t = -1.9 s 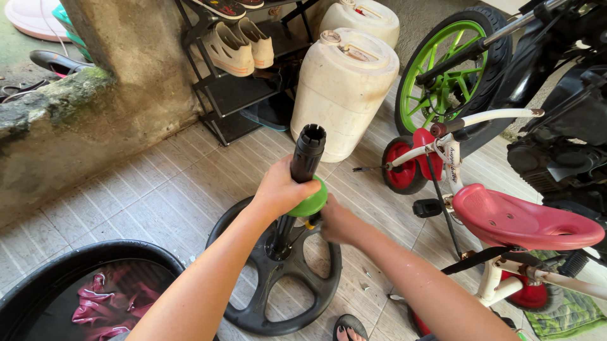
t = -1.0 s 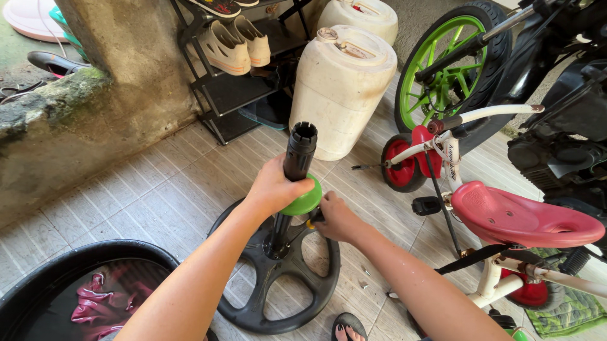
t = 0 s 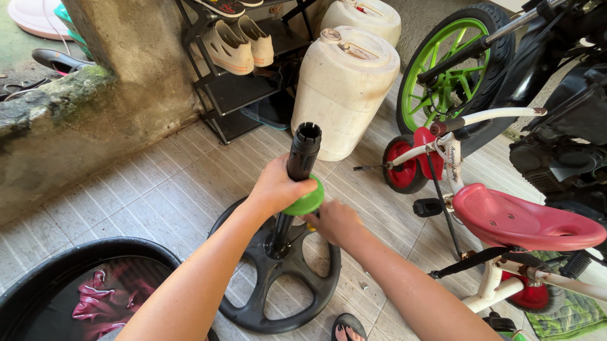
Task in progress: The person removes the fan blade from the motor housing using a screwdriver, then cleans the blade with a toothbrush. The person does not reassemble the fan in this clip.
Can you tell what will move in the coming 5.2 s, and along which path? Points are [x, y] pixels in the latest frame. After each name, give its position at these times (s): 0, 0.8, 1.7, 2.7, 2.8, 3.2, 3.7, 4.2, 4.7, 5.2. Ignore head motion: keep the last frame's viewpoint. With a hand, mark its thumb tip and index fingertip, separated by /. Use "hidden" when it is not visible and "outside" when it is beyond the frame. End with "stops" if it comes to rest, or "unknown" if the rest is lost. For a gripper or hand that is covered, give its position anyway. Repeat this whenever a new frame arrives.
black fan stand with round base and green collar: [285, 224] [284, 223] [284, 223] [285, 223] [285, 222] [289, 216] [290, 217] [288, 218] [288, 217] [295, 216]
screwdriver with black and yellow handle: [310, 227] [308, 225] [316, 223] [315, 220] [315, 219] [316, 222] [317, 223] [314, 227] [320, 226] [371, 232]
left hand: [313, 182]/[303, 170] [311, 182]/[303, 170] [311, 181]/[303, 170] [315, 192]/[301, 171] [313, 198]/[302, 172] [317, 183]/[308, 150] stops
right hand: [306, 219]/[323, 208] [309, 223]/[321, 202] [317, 223]/[319, 201] [313, 214]/[320, 192] [315, 214]/[320, 192] [315, 207]/[322, 189] [318, 210]/[318, 195] [318, 216]/[320, 194] [320, 226]/[318, 208] [376, 238]/[378, 232]

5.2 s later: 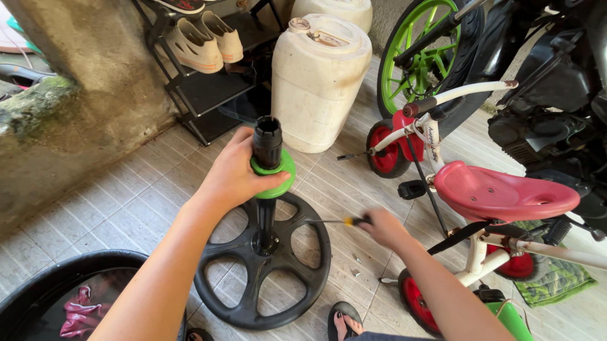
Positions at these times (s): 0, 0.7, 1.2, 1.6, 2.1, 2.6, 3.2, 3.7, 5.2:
black fan stand with round base and green collar: [267, 214] [279, 205] [275, 207] [272, 208] [273, 206] stops
screwdriver with black and yellow handle: [348, 222] [345, 262] stops
right hand: [362, 226]/[364, 220] [339, 272]/[346, 262] [275, 249]/[276, 242] [278, 248]/[280, 241] stops

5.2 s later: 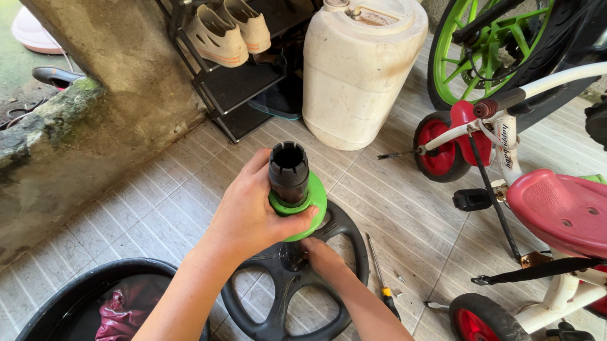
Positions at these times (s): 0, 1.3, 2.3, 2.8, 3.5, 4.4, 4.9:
black fan stand with round base and green collar: [293, 244] [305, 231] [291, 270] [273, 268] stops
screwdriver with black and yellow handle: [385, 289] [385, 289] [385, 229] [329, 248] [321, 247] [315, 243] [318, 241]
left hand: [313, 212]/[299, 177] [310, 172]/[290, 166] [317, 218]/[321, 204] [301, 210]/[307, 199] stops
right hand: [307, 253]/[304, 248] [383, 295]/[399, 292] [403, 228]/[408, 221] [338, 243]/[347, 232] [326, 241]/[336, 231] [320, 235]/[328, 223] [323, 233]/[332, 224]

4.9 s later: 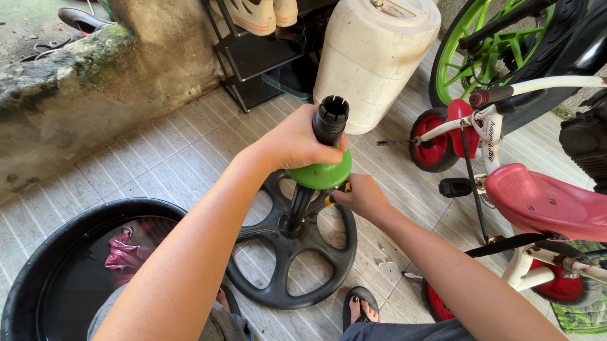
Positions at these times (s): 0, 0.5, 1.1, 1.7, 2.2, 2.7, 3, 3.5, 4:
screwdriver with black and yellow handle: [329, 200] [326, 203] [315, 205] [317, 200] [321, 198] [326, 202] [326, 198] [326, 201] [330, 204]
right hand: [333, 194]/[341, 189] [324, 201]/[338, 198] [318, 204]/[311, 189] [326, 198]/[324, 190] [324, 187]/[320, 184] [334, 194]/[338, 188] [329, 189]/[326, 173] [326, 190]/[333, 183] [336, 192]/[345, 185]

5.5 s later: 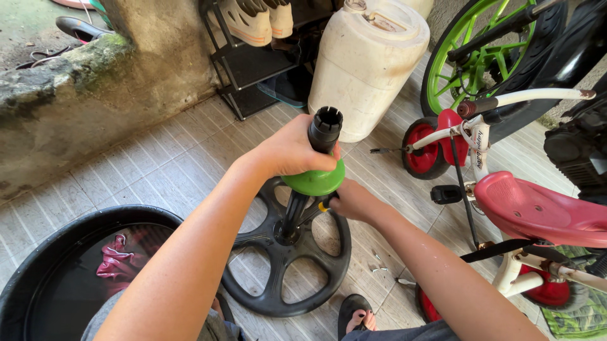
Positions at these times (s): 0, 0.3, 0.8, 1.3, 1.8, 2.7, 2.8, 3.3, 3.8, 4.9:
screwdriver with black and yellow handle: [322, 207] [328, 212] [330, 212] [327, 208] [324, 207] [318, 206] [317, 205] [315, 204] [320, 204] [353, 189]
right hand: [329, 197]/[322, 190] [335, 199]/[343, 191] [338, 210]/[338, 195] [336, 194]/[333, 185] [332, 202]/[323, 186] [320, 208]/[329, 186] [322, 206]/[324, 186] [322, 200]/[323, 171] [326, 193]/[330, 182] [369, 165]/[377, 156]

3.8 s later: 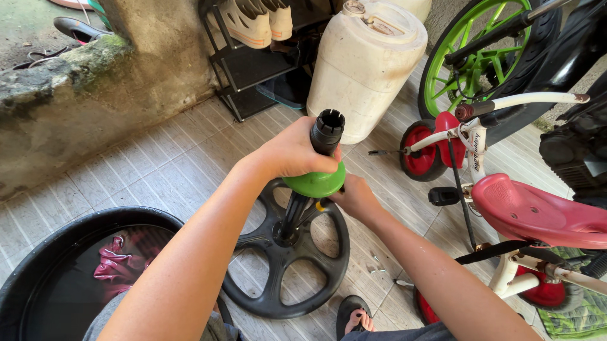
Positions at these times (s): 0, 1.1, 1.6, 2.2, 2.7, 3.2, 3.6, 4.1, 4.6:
black fan stand with round base and green collar: [295, 210] [295, 209] [299, 207] [306, 201] [305, 202] [302, 203] [301, 204] [300, 206] [299, 193]
screwdriver with black and yellow handle: [320, 206] [352, 191] [358, 257] [337, 242] [334, 240] [337, 242] [337, 239] [335, 233] [319, 218]
left hand: [333, 165]/[335, 156] [334, 166]/[334, 158] [335, 171]/[337, 159] [336, 174]/[339, 166] [338, 174]/[339, 165] [340, 176]/[341, 163] [341, 177]/[340, 165] [342, 178]/[341, 166] [336, 155]/[339, 143]
right hand: [325, 194]/[329, 184] [368, 167]/[375, 158] [304, 238]/[306, 228] [292, 214]/[294, 194] [296, 222]/[291, 199] [295, 216]/[295, 194] [294, 212]/[296, 193] [295, 207]/[297, 190] [315, 222]/[315, 215]

